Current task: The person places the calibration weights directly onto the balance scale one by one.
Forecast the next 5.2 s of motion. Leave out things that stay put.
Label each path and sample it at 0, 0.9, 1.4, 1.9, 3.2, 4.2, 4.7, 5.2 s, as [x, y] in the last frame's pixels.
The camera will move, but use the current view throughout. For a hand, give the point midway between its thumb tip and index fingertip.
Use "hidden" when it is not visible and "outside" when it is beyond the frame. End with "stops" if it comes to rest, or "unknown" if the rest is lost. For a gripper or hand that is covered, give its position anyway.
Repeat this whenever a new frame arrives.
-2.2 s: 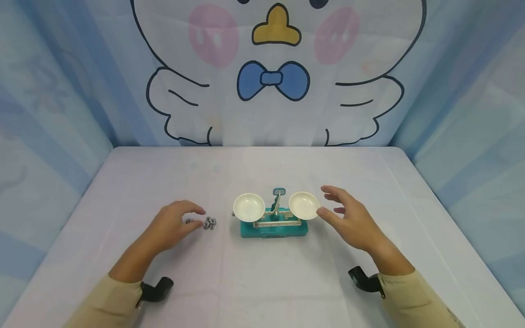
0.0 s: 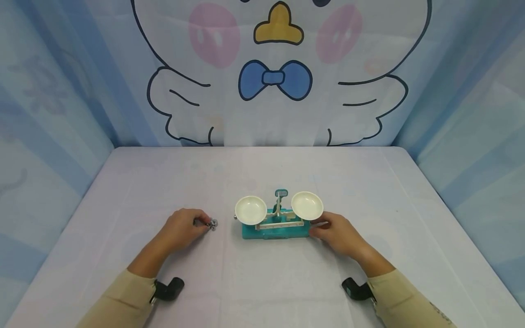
large metal calibration weight: [208, 225] [208, 215] [228, 201] [242, 199] [245, 203] stops
left hand: [211, 226] [212, 215] [232, 200] [247, 199] [239, 195] [213, 214] [214, 220] [214, 220]

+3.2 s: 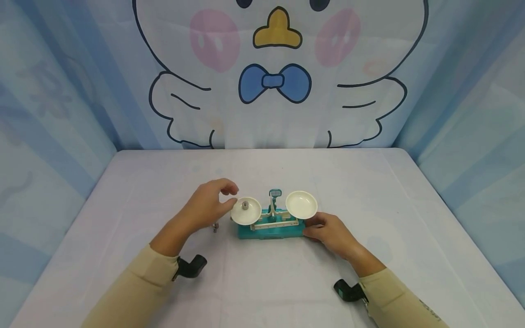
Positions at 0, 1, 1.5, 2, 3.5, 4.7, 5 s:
medium metal calibration weight: [212, 223] [212, 223] [212, 222] [212, 221] [230, 201] [253, 206] [253, 206]
left hand: [239, 197] [213, 216] [215, 222] [215, 222] [234, 202] [256, 207] [257, 208]

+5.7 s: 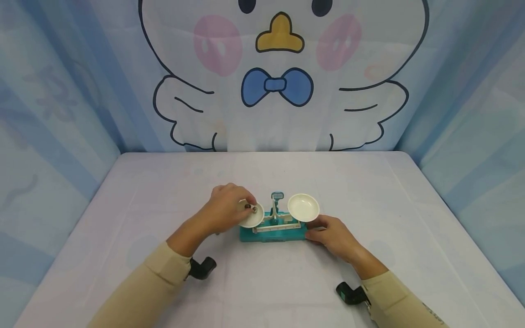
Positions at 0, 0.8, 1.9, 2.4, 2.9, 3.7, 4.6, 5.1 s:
medium metal calibration weight: [218, 228] [218, 228] [219, 226] [218, 223] [217, 218] [229, 206] [242, 210] [242, 211]
left hand: [256, 208] [224, 214] [221, 223] [222, 224] [220, 218] [233, 208] [245, 212] [245, 211]

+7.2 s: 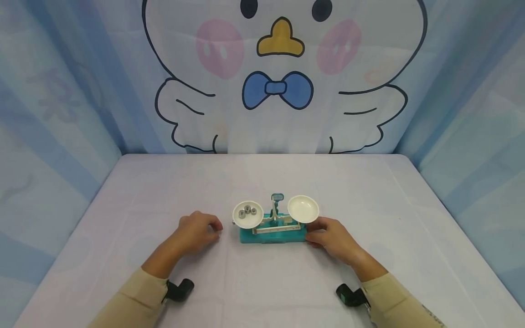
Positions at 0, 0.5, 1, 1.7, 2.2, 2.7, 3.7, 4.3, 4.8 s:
small metal calibration weight: [217, 232] [216, 233] [221, 232] [236, 211] [248, 214] stops
left hand: [222, 233] [220, 235] [223, 232] [238, 212] [252, 214] [253, 216] [247, 211] [228, 213] [214, 219]

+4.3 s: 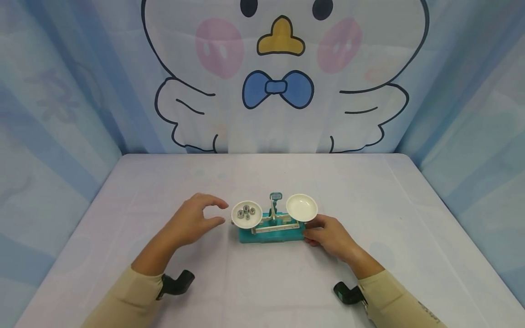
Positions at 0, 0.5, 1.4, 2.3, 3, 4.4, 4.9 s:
largest metal calibration weight: hidden hidden [194, 228] [202, 221] [236, 203] [303, 202] [304, 203]
left hand: [227, 213] [213, 219] [204, 227] [211, 221] [242, 203] [308, 203] [308, 204]

